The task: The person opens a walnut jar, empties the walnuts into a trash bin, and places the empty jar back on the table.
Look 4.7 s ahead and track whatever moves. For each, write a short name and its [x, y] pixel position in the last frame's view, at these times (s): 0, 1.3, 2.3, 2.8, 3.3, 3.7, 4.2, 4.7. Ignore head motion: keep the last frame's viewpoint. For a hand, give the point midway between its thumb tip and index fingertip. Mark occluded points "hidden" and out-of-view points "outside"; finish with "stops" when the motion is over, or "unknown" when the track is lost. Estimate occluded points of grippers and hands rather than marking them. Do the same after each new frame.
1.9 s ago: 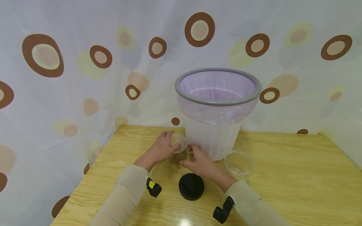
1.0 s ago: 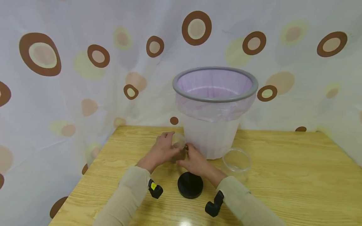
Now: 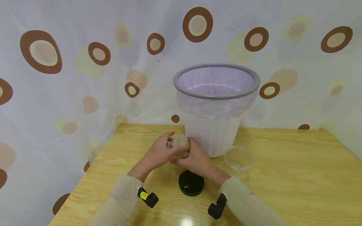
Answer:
clear plastic walnut jar: [183, 149] [195, 156] [201, 161] [201, 162] [199, 160] [199, 160] [202, 164] [202, 163]
clear plastic lid: [180, 144] [188, 154] [195, 159] [195, 159] [193, 158] [193, 159] [195, 163] [195, 162]
left hand: [183, 137] [194, 147] [202, 155] [202, 155] [200, 152] [200, 153] [202, 160] [201, 158]
right hand: [182, 148] [194, 155] [201, 161] stops

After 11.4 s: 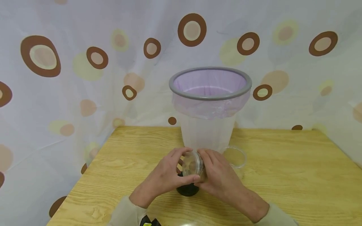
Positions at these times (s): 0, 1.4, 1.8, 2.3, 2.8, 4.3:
clear plastic walnut jar: [201, 166] [201, 167] [201, 166] [200, 164] [201, 159] [235, 139]
clear plastic lid: [191, 165] [192, 166] [190, 166] [181, 163] [172, 160] [163, 170]
left hand: [199, 161] [200, 164] [198, 162] [190, 159] [183, 157] [172, 164]
right hand: [200, 165] [199, 166] [202, 165] [202, 163] [204, 158] [234, 140]

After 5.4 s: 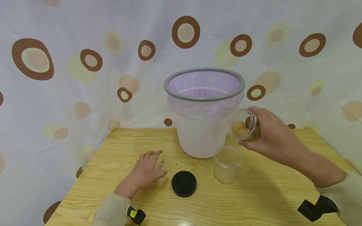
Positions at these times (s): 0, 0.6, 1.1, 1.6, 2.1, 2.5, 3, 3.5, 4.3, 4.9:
clear plastic walnut jar: [246, 126] [251, 119] [253, 115] [253, 107] [252, 98] [252, 89] [247, 78] [240, 71] [236, 69] [237, 68]
left hand: [169, 158] [172, 132] [169, 106] [173, 89] [179, 77] [184, 75] [189, 77] [195, 78] [193, 82] [193, 82]
right hand: [246, 127] [250, 121] [253, 118] [252, 110] [251, 104] [250, 94] [247, 83] [240, 75] [239, 74] [242, 73]

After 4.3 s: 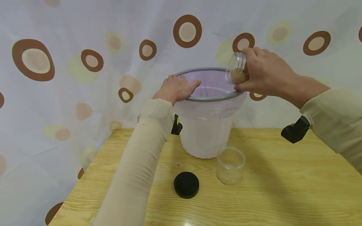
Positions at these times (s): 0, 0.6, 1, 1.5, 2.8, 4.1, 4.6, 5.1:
clear plastic walnut jar: [239, 68] [240, 68] [241, 68] [242, 69] [241, 72] [236, 72] [235, 73] [234, 74]
right hand: [242, 73] [246, 72] [247, 72] [248, 72] [247, 73] [243, 69] [241, 66] [242, 66]

